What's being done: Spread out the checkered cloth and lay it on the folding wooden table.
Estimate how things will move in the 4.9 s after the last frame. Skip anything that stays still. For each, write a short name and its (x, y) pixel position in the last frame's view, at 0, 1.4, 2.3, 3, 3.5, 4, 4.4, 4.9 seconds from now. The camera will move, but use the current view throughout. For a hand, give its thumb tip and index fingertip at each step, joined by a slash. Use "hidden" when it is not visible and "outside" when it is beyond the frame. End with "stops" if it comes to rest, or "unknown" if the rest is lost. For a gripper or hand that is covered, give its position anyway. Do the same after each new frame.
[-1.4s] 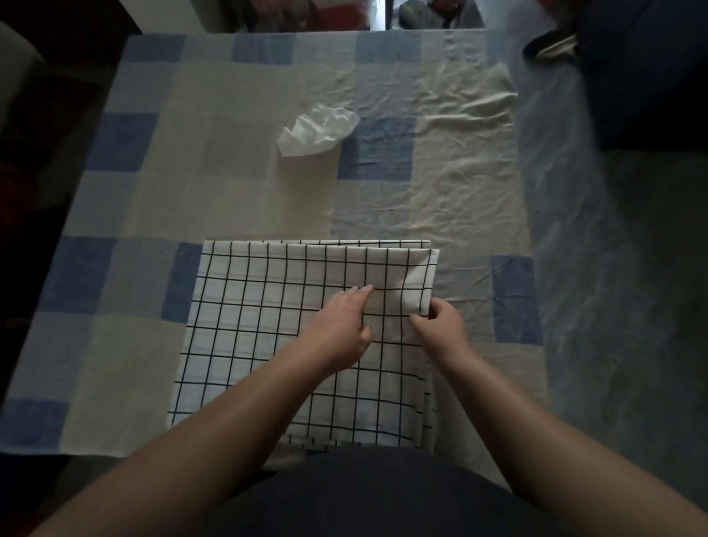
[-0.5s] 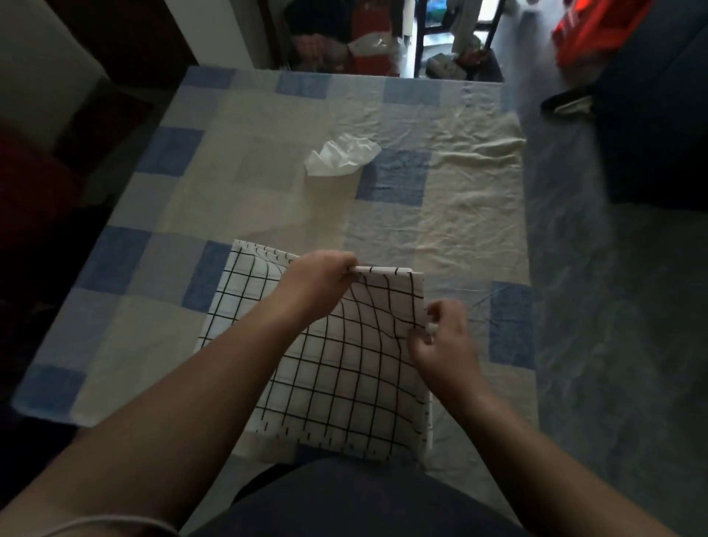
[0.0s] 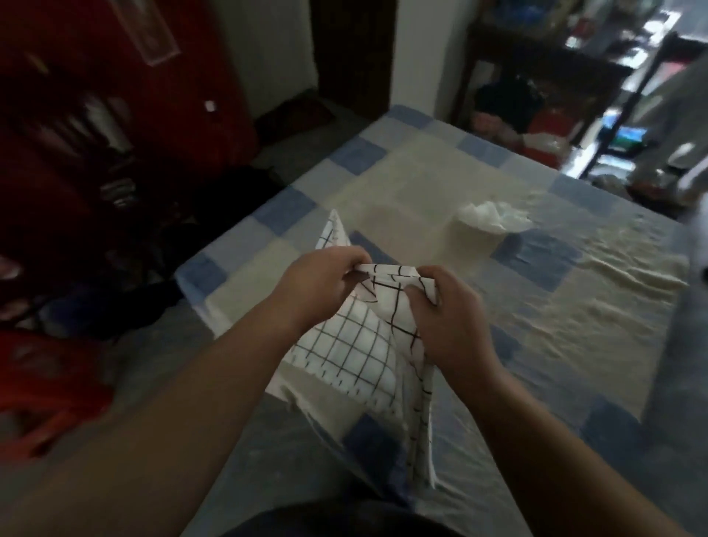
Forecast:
white checkered cloth: (367, 332) outside hidden hidden hidden hidden hidden hidden
right hand: (410, 284)/(405, 279) outside unknown

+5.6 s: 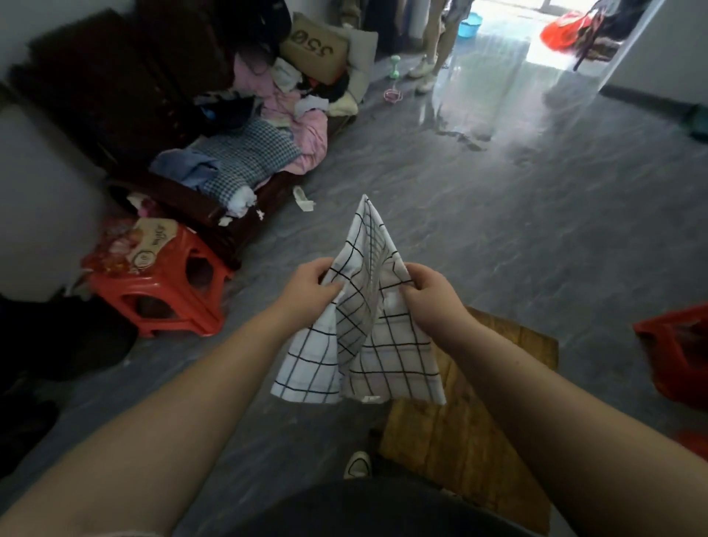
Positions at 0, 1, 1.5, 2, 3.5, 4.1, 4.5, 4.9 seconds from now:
white checkered cloth: (363, 310) (284, 271) (304, 181) (427, 182) (647, 121) (563, 234) (565, 334) (551, 384)
left hand: (343, 284)/(349, 275) (174, 202)/(173, 204) outside outside (607, 29)/(597, 33) (530, 193)/(523, 192) (497, 287)/(498, 286) (476, 384)/(478, 382)
right hand: (404, 285)/(385, 270) (384, 149)/(367, 148) outside outside outside outside (695, 394)/(682, 386) (677, 486)/(662, 479)

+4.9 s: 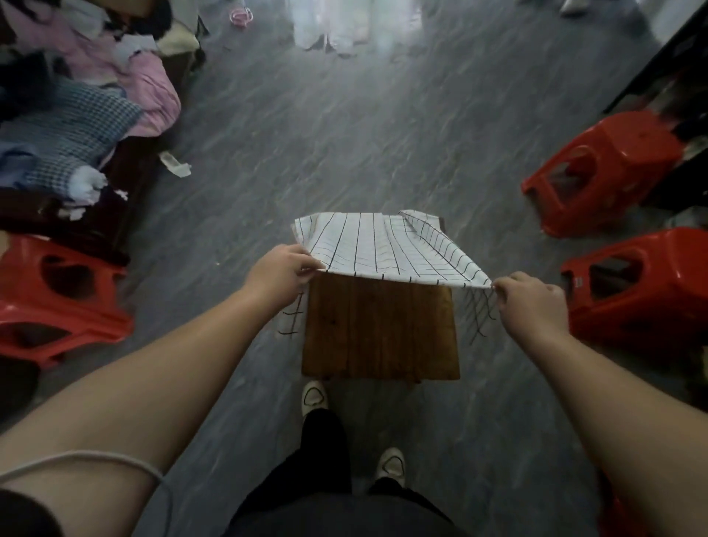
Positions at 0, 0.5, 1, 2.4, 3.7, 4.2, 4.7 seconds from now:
white checkered cloth: (387, 246) (392, 312) (383, 325) (384, 299) (402, 305) (387, 298) (393, 301)
left hand: (318, 271)/(322, 269) (317, 389)/(333, 378) (326, 437)/(342, 414) (439, 378)/(449, 356) (439, 381)/(444, 353) (437, 378)/(441, 351) (440, 387)/(445, 359)
right hand: (502, 291)/(494, 291) (494, 388)/(492, 387) (473, 438)/(464, 427) (462, 387)/(454, 396) (459, 394)/(465, 369) (454, 391)/(453, 371) (469, 393)/(449, 385)

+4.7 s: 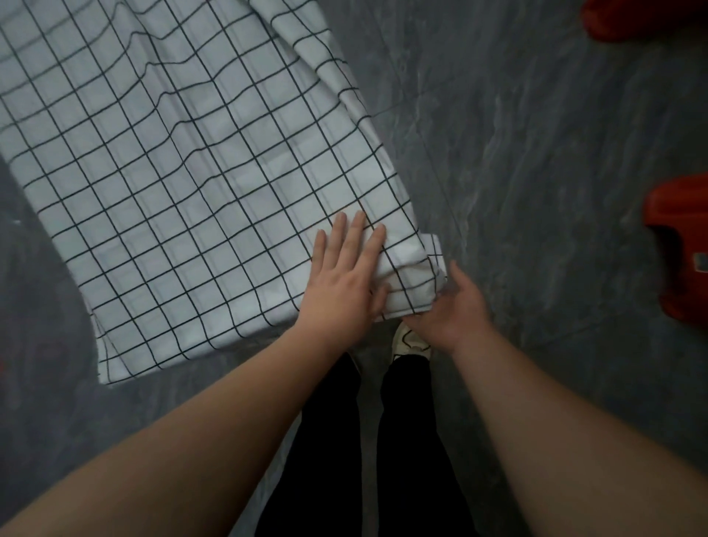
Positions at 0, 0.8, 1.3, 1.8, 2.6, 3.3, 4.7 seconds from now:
white checkered cloth: (205, 155) (227, 166) (209, 161) (188, 170) (117, 160) (83, 188) (173, 158)
left hand: (383, 281)/(374, 225) (393, 289)/(388, 233) (374, 286)/(357, 232) (339, 285)/(320, 231) (149, 389)/(104, 363) (92, 354)/(94, 362) (256, 305)/(280, 306)
right hand: (445, 259)/(406, 258) (473, 282)/(458, 260) (422, 289)/(421, 233) (412, 273)/(396, 215) (208, 355)/(169, 316) (145, 362)/(111, 329) (335, 301)/(315, 252)

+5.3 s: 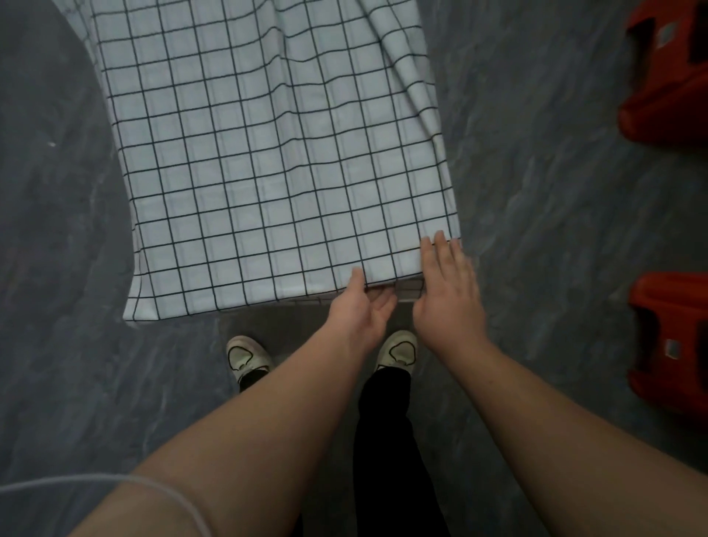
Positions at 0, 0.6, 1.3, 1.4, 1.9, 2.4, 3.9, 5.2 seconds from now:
white checkered cloth: (277, 133) (266, 132) (286, 127) (294, 120) (301, 115) (291, 119) (267, 131) (261, 128)
left hand: (360, 269)/(371, 279) (385, 267)/(398, 270) (219, 298)/(229, 300) (206, 299)/(218, 303) (200, 296)/(209, 299) (260, 297)/(276, 304) (397, 299)/(417, 247) unknown
right hand: (427, 300)/(429, 239) (441, 313)/(446, 248) (324, 295)/(312, 247) (300, 288)/(288, 244) (237, 272)/(227, 234) (327, 276)/(325, 233) (464, 268)/(465, 248) unknown

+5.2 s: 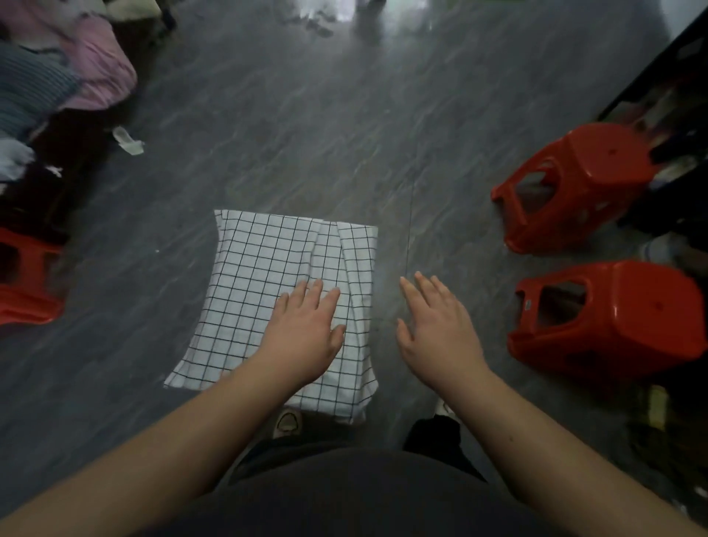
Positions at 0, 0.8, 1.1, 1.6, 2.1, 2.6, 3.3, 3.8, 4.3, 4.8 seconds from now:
white checkered cloth: (285, 304) (285, 304) (285, 304) (285, 304) (285, 304) (285, 304) (291, 277) (300, 275) (314, 271) (309, 283)
left hand: (343, 320)/(335, 281) (422, 221)/(391, 200) (365, 190)/(335, 183) (295, 193)/(264, 207) (375, 168)/(369, 198) (397, 190)/(399, 213) (363, 226)/(370, 231) (367, 228)/(372, 224) (394, 226)/(397, 222) (403, 237)/(404, 233)
right hand: (398, 315)/(406, 273) (458, 197)/(440, 164) (390, 156)/(364, 135) (299, 156)/(266, 157) (320, 153)/(300, 176) (359, 182)/(353, 197) (343, 222)/(336, 227) (347, 213)/(344, 206) (370, 200)/(365, 200) (361, 222)/(356, 243)

